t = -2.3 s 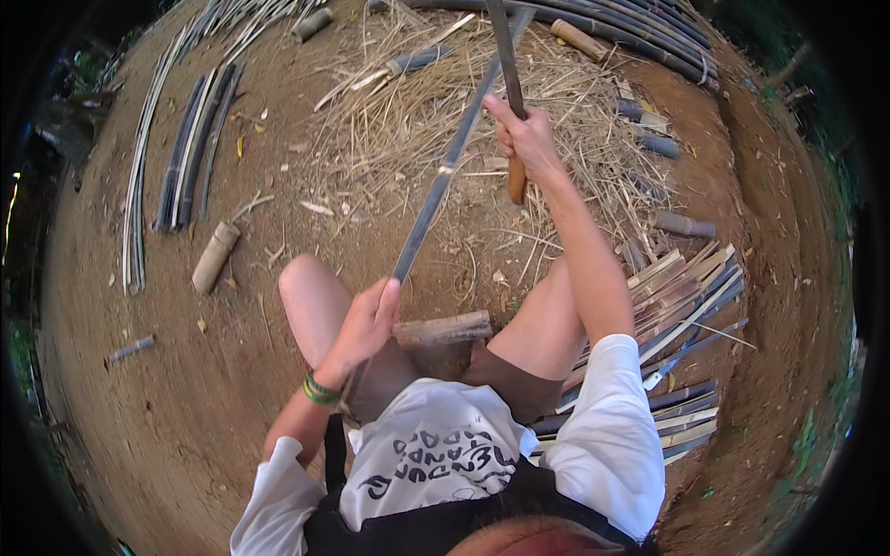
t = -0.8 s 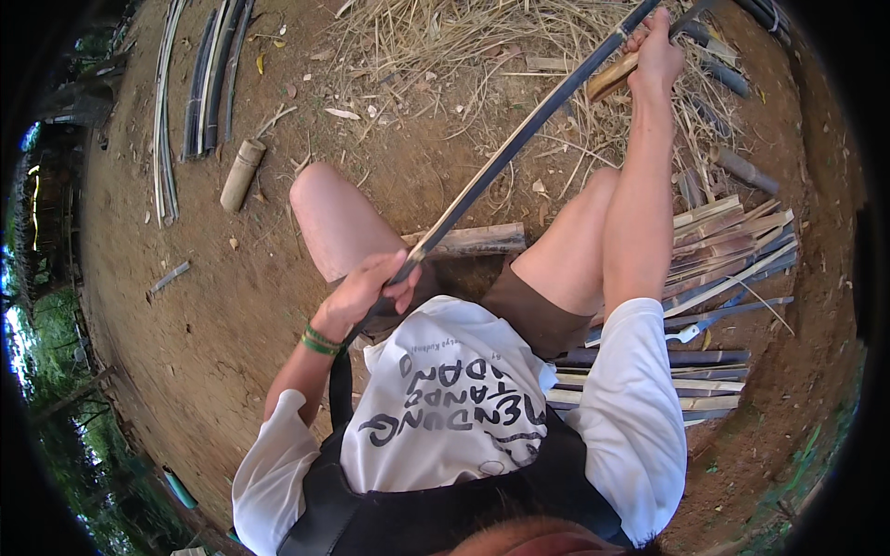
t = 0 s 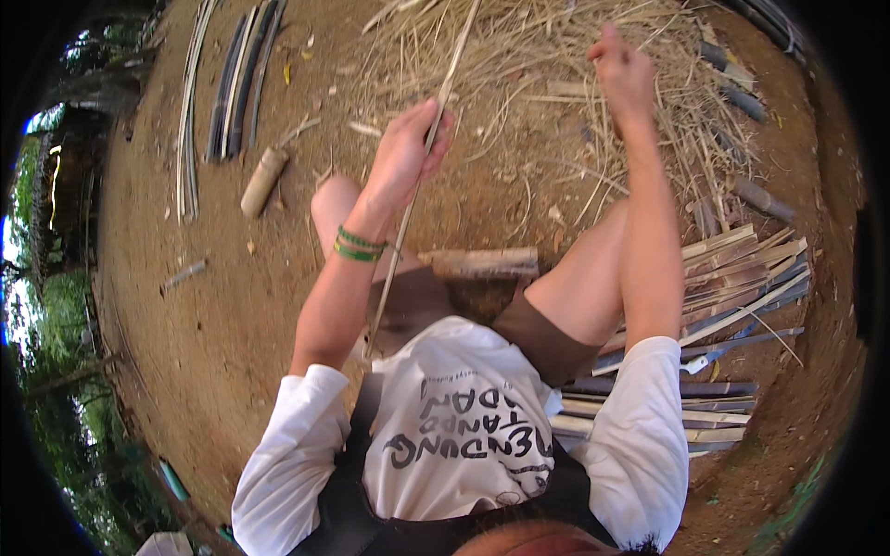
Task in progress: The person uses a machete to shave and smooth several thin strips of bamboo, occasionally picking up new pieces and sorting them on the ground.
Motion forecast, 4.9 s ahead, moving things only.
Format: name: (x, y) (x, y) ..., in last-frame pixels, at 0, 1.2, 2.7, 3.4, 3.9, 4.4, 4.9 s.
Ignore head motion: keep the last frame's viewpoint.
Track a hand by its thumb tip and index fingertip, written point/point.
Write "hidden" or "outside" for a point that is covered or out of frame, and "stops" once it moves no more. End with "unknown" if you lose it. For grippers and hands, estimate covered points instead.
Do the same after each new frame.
machete with wooden handle: hidden (408, 100) (385, 102) (427, 151) (405, 160) (427, 132) (457, 105)
narrow dark-skinned bamboo strip: (428, 146) (434, 87) (380, 139) (402, 171) (389, 184) (399, 185) (405, 177)
left hand: (430, 103)/(449, 124) (422, 111)/(434, 129) (377, 120)/(393, 129) (395, 170)/(417, 177) (367, 206)/(392, 195) (374, 219)/(399, 209) (374, 217)/(400, 207)
right hand: (599, 36)/(595, 60) (472, 121)/(520, 110) (436, 123)/(482, 125) (452, 168)/(492, 183) (436, 181)/(480, 187) (462, 157)/(492, 173) (483, 129)/(518, 150)

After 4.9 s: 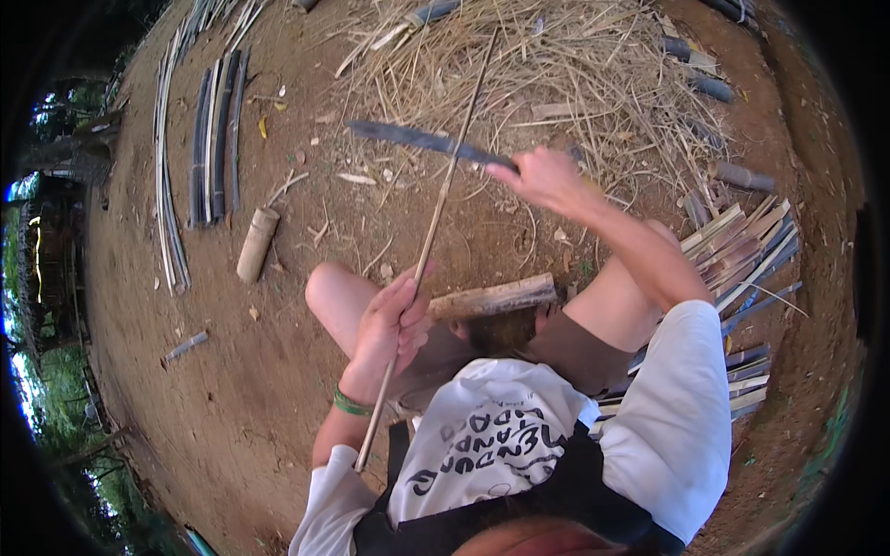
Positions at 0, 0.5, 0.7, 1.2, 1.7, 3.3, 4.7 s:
machete with wooden handle: (459, 150) (455, 168) (454, 181) (470, 165) (463, 188) (424, 118) (598, 110)
narrow dark-skinned bamboo strip: (431, 236) (410, 244) (415, 247) (415, 247) (418, 247) (475, 146) (398, 172)
left hand: (409, 282)/(430, 266) (380, 324)/(402, 307) (386, 335)/(406, 319) (388, 337)/(408, 321) (392, 348)/(412, 333) (461, 183)/(478, 199) (375, 253)/(410, 276)
right hand: (490, 172)/(523, 186) (489, 185)/(518, 198) (486, 192)/(517, 197) (498, 184)/(528, 198) (502, 198)/(534, 203) (480, 165)/(513, 154) (615, 151)/(622, 154)

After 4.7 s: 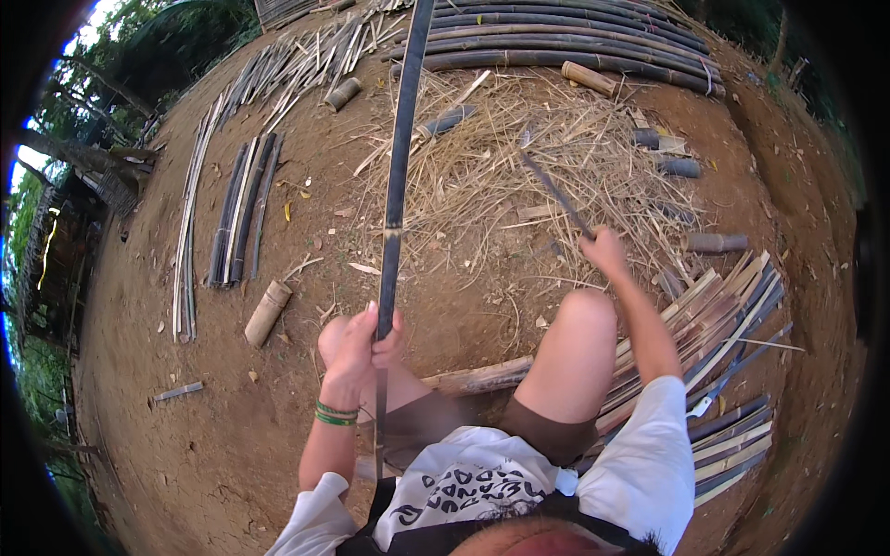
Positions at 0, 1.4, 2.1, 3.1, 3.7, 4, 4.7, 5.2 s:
machete with wooden handle: (567, 206) (558, 275) stops
narrow dark-skinned bamboo strip: (392, 232) (754, 278) (752, 400) (719, 395) (724, 383) stops
bamboo strip with green-grey skin and pale inside: (731, 334) (731, 334) (731, 334) (731, 334) (730, 363) (726, 374) (736, 397) (717, 404)
left hand: (371, 301)/(397, 323) outside (554, 277)/(554, 271) (497, 334)/(502, 334) (503, 331)/(509, 329) (519, 321)/(523, 311) unknown
right hand: (584, 239)/(592, 242) (656, 351)/(660, 351) (642, 444)/(635, 446) (645, 431)/(646, 438) (658, 418)/(654, 423) (681, 411)/(665, 407) (677, 429)/(666, 421) (660, 438)/(651, 442)

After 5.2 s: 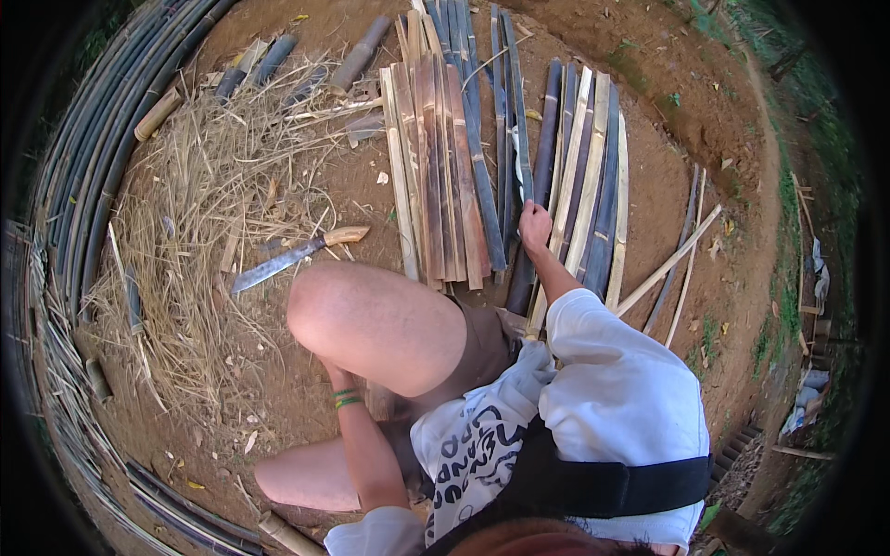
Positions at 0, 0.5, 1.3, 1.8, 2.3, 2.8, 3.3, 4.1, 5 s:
wide dark-skinned bamboo strip: (480, 160) (473, 155) (474, 116) (426, 134) (394, 143) (413, 140) (387, 142) (409, 147) (126, 342)
right hand: (529, 198)/(528, 208) (482, 206)/(490, 202) (503, 211)/(500, 220) (460, 222)/(463, 219) (401, 213)/(400, 216) (425, 202)/(421, 205) (403, 221)/(396, 222) (471, 190)/(482, 181) (124, 250)/(127, 253)

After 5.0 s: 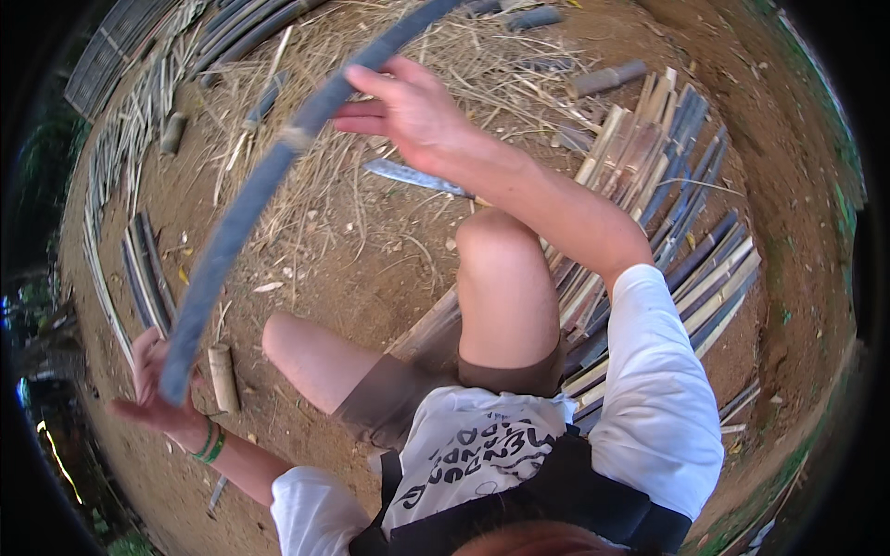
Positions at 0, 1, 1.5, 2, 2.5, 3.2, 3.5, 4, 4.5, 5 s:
machete with wooden handle: (434, 183) (443, 190) (373, 196) (277, 296) (311, 228) (320, 143) (350, 43) (275, 220) (261, 234) (265, 241)
wide dark-skinned bamboo strip: (289, 145) (167, 327) (175, 388) (166, 378) (213, 417) (282, 249) (260, 260) (278, 283) (265, 278) (267, 280)
right hand: (351, 70)/(345, 74) (468, 210)/(475, 199) (366, 240)/(371, 235) (298, 310)/(309, 302) (280, 247)/(285, 255) (274, 182)/(285, 178) (348, 84)/(365, 67) (310, 250)/(348, 233) (296, 252)/(340, 226) (305, 249)/(351, 215)

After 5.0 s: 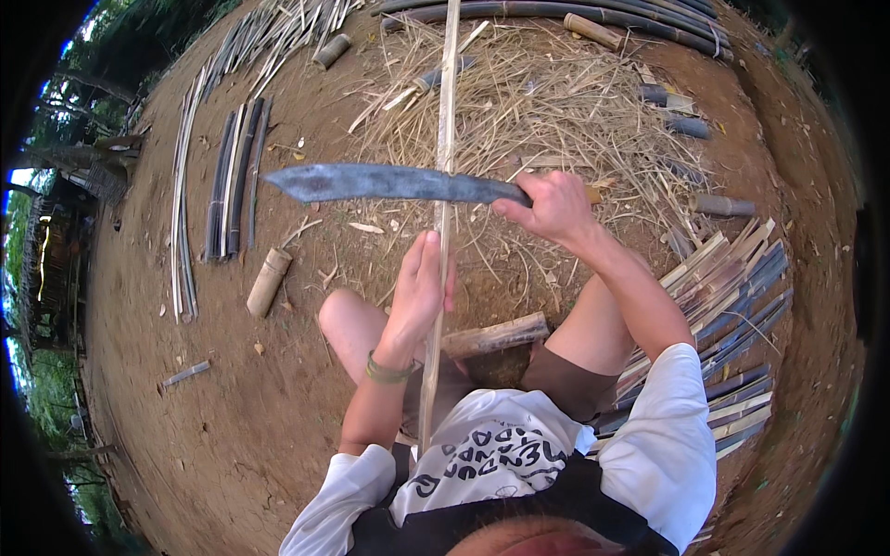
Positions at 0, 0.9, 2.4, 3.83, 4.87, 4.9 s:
machete with wooden handle: (424, 185) (448, 246) (501, 129) (447, 243) (463, 206) (461, 228)
wide dark-skinned bamboo strip: (444, 215) (463, 184) (460, 209) (465, 187) (476, 199) (474, 199)
left hand: (430, 234)/(452, 257) (445, 264)/(461, 290) (409, 380)/(424, 394) (466, 276)/(474, 287) (470, 309)/(471, 302) (470, 308)/(471, 301)
right hand: (492, 211)/(530, 208) (506, 235)/(537, 221) (555, 130)/(580, 125) (497, 251)/(533, 227) (515, 220)/(548, 206) (508, 243)/(541, 219)

